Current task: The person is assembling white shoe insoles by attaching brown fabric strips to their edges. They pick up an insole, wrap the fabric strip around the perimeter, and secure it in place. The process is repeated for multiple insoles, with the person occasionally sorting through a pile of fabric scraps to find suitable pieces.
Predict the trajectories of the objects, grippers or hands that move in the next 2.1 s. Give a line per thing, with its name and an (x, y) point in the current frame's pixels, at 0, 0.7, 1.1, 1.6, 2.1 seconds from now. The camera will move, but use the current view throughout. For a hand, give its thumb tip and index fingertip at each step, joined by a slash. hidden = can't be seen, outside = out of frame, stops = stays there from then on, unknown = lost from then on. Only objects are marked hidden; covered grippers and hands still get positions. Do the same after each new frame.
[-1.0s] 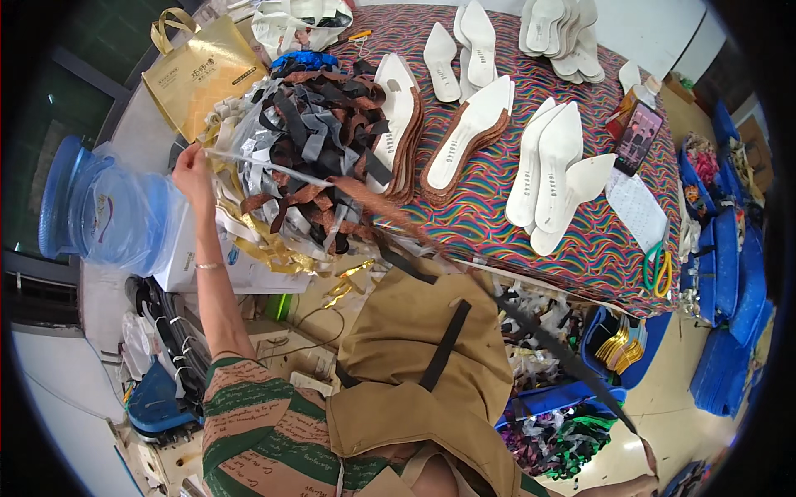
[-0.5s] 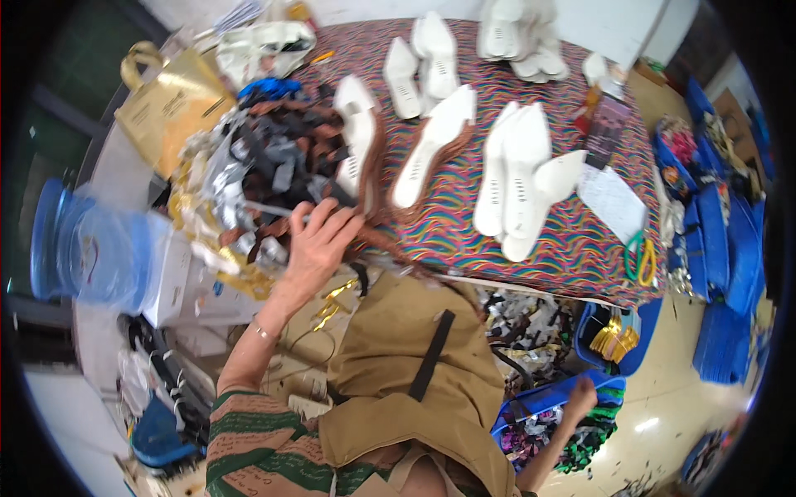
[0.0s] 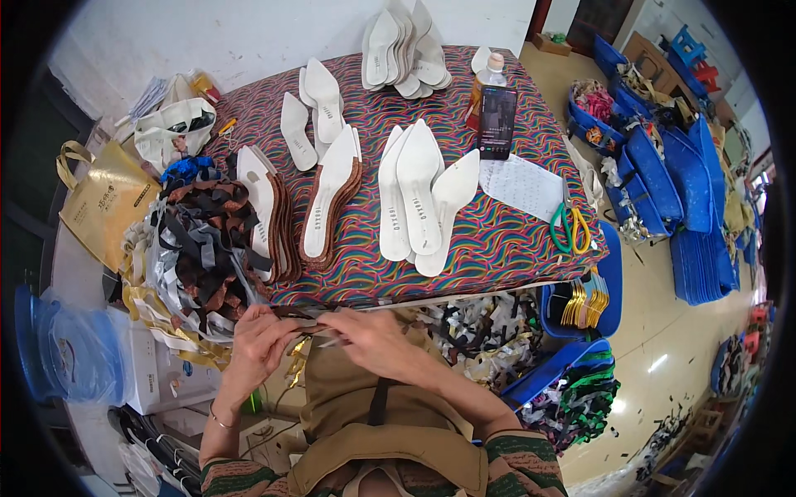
brown fabric strip with black backing: (311, 326) (459, 269) (459, 289) (427, 312) (423, 311)
translucent grey strip: (252, 293) (260, 277) (265, 268) stops
left hand: (295, 336)/(295, 326) (242, 300)/(240, 272) (356, 351)/(354, 310) (398, 324)/(426, 336) (351, 216)/(378, 203)
right hand: (340, 339)/(324, 315) (523, 341)/(524, 322) (488, 364)/(485, 336) (437, 369)/(422, 341) (462, 364)/(455, 364)

